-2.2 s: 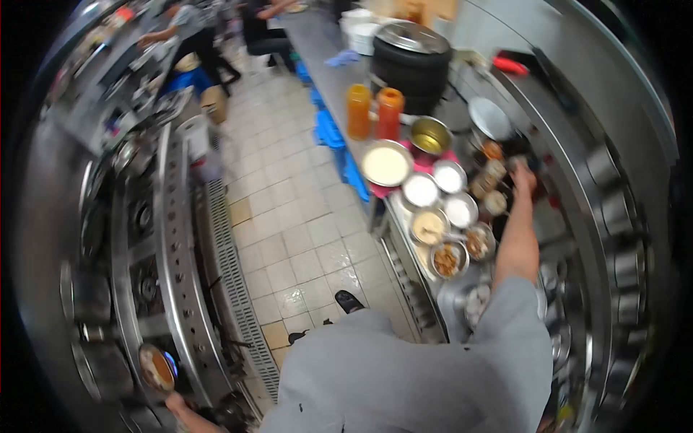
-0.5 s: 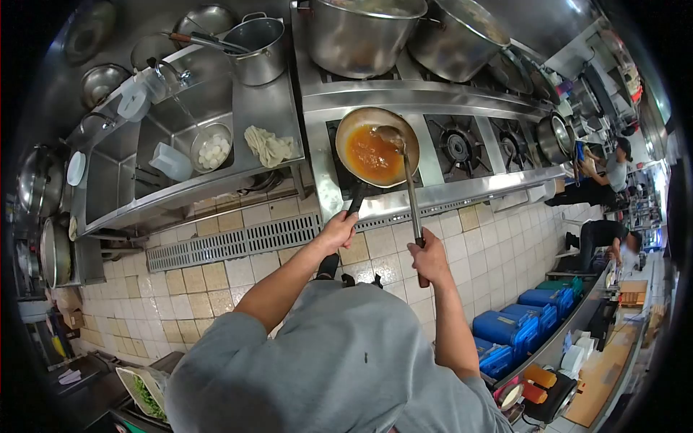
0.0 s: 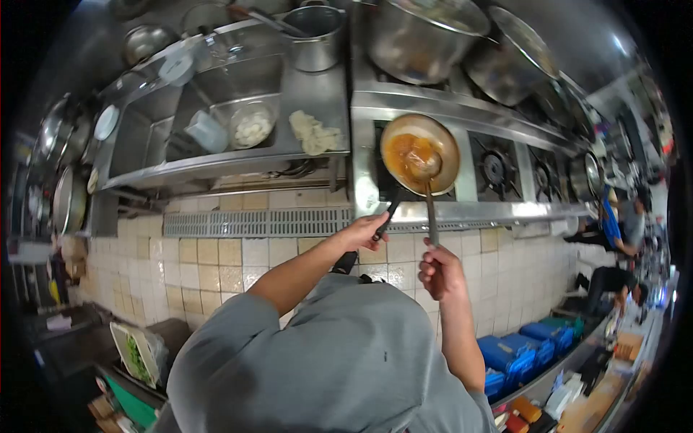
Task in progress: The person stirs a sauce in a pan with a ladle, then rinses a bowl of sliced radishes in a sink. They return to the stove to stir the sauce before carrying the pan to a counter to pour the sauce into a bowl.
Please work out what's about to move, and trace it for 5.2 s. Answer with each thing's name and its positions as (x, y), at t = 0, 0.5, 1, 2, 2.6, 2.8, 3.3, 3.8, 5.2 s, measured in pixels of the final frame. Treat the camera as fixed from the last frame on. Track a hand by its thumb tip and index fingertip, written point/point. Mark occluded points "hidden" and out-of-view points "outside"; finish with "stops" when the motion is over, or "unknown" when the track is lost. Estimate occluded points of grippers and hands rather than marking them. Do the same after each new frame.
long steel ladle with wooden handle: (430, 206) (440, 197) (435, 210) (459, 225) (504, 339) (506, 407) outside outside (511, 421)
left hand: (385, 212)/(387, 223) (278, 254)/(274, 260) (309, 232)/(307, 234) (321, 233)/(317, 240) (347, 262)/(342, 264) (370, 282)/(365, 284) (431, 321)/(427, 318) (427, 322)/(423, 319) (347, 327)/(335, 333)
right hand: (431, 242)/(425, 238) (434, 246)/(435, 236) (440, 245)/(433, 243) (454, 268)/(451, 262) (476, 389)/(477, 381) (479, 428)/(484, 420) outside outside (493, 431)/(496, 423)

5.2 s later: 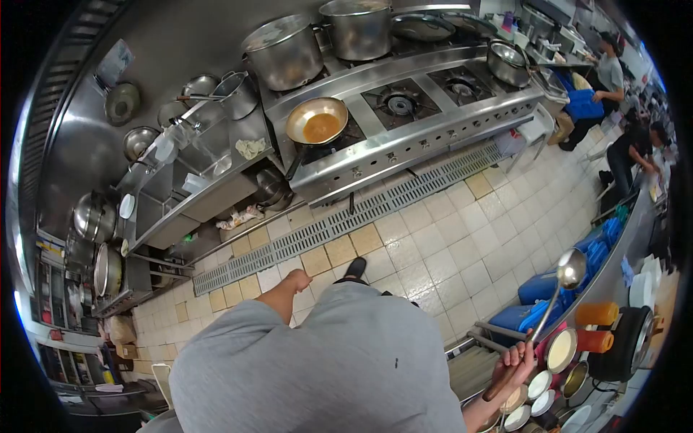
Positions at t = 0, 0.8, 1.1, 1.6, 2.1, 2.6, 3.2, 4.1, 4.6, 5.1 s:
long steel ladle with wooden handle: (548, 311) (408, 196) (375, 169) (230, 149) (163, 145) (172, 149) (188, 159) (188, 157) (192, 158) (278, 130)
left hand: (313, 275)/(306, 284) (265, 239)/(265, 244) (252, 254)/(253, 259) (244, 278)/(244, 278) (207, 295)/(211, 298) (203, 278)/(207, 282) (193, 262)/(198, 265) (196, 259)/(200, 262) (198, 252)/(202, 255) (211, 244)/(213, 249)
right hand: (532, 341)/(531, 328) (396, 232)/(399, 223) (365, 208)/(372, 201) (242, 160)/(243, 162) (166, 146)/(167, 147) (175, 151)/(177, 152) (190, 164)/(192, 167) (192, 166)/(193, 168) (195, 165)/(195, 170) (277, 144)/(277, 149)

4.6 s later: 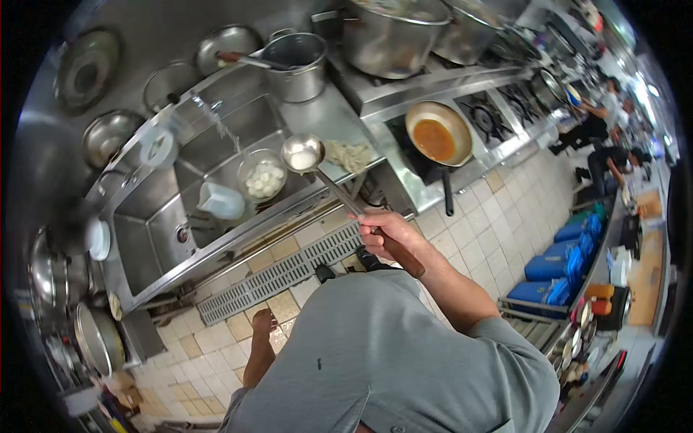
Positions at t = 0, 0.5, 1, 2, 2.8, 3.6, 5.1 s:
long steel ladle with wooden handle: (341, 195) (481, 171) (488, 178) (478, 162) (490, 158) (492, 166) (489, 166)
left hand: (269, 306)/(273, 308) (293, 293)/(292, 297) (371, 295)/(367, 297) (368, 318)/(365, 319) (365, 315)/(364, 317) (358, 312)/(351, 314) (364, 317)/(362, 315)
right hand: (364, 213)/(366, 222) (486, 190)/(486, 196) (498, 196)/(495, 195) (489, 179)/(486, 181) (502, 178)/(498, 172) (508, 183)/(502, 184) (500, 188)/(496, 184)

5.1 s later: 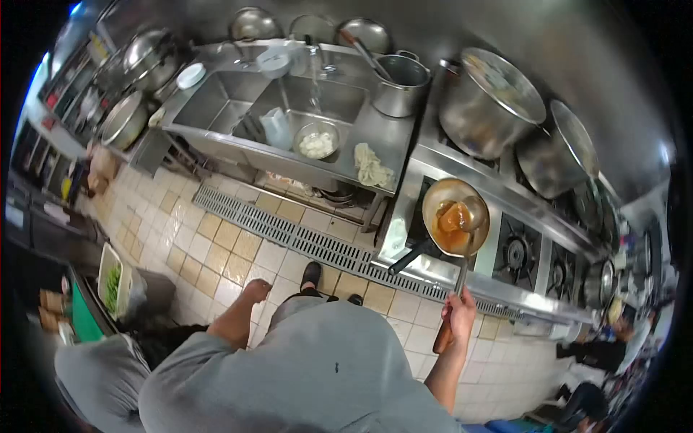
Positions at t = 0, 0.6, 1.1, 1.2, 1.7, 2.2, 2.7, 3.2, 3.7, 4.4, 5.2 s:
long steel ladle with wooden handle: (463, 268) (466, 264) (451, 256) (449, 259) (444, 265) stops
left hand: (269, 288)/(270, 287) (270, 278)/(268, 279) (278, 276)/(277, 278) (281, 276)/(280, 277) (315, 277)/(312, 276) (354, 328)/(352, 325) (354, 414)/(354, 409) outside outside outside (350, 404)/(351, 406)
right hand: (453, 292)/(454, 287) (453, 286)/(461, 272) (453, 278)/(446, 274) (455, 279)/(443, 275) (451, 385)/(457, 383) outside unknown

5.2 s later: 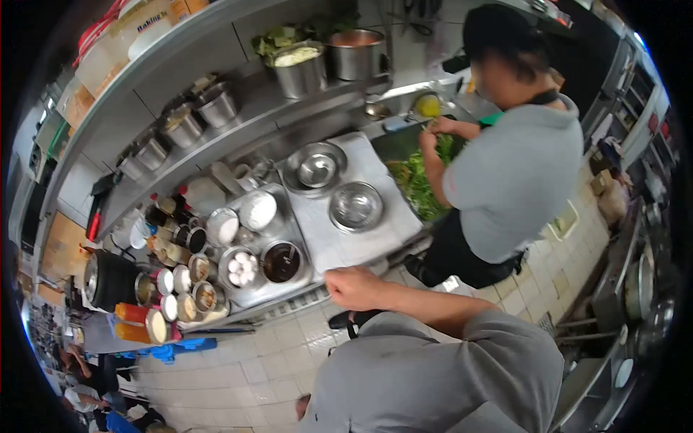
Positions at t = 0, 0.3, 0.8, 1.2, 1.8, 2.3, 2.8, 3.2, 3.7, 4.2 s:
small steel cup: hidden hidden (490, 91) (490, 91) (490, 91) (490, 91) (493, 92) (510, 93) (619, 230) (592, 409)
handful of white radish slices: hidden hidden hidden hidden hidden (510, 88) (500, 91) (516, 93) (620, 233) (590, 410)
left hand: (316, 391)/(311, 387) (314, 367)/(313, 366) (425, 345)/(422, 339) (533, 295)/(527, 292) (558, 203)/(555, 205) (515, 105)/(506, 98) (500, 99)/(494, 94) (516, 101)/(512, 100) (614, 229)/(615, 228) (595, 398)/(598, 399)
right hand: (333, 290)/(332, 282) (450, 341)/(445, 327) (540, 345)/(540, 338) (587, 358)/(589, 357) (545, 359)/(542, 363) (583, 296)/(582, 298) (583, 302)/(582, 304) (578, 298)/(574, 305) (580, 352)/(576, 353) (575, 420)/(570, 415)

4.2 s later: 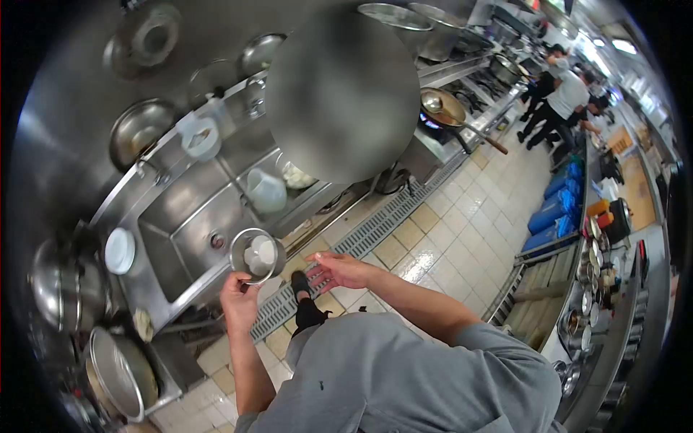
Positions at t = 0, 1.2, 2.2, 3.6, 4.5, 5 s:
steel bowl of sliced radishes: (298, 173) (298, 173) (298, 173) (306, 157) (312, 149) (279, 148)
small steel cup: (257, 255) (293, 122) (366, 92) (285, 144) (360, 121) (360, 121)
handful of white radish slices: (260, 254) hidden (338, 108) (352, 104) stops
left hand: (258, 279)/(249, 274) (272, 124)/(279, 127) (335, 95)/(336, 98) (282, 147)/(285, 146) (330, 119)/(319, 113) (279, 161)/(273, 161)
right hand: (317, 252)/(309, 258) (293, 102)/(295, 114) (374, 86)/(370, 88) (317, 159)/(318, 158) (332, 148)/(331, 151) (302, 134)/(296, 113)

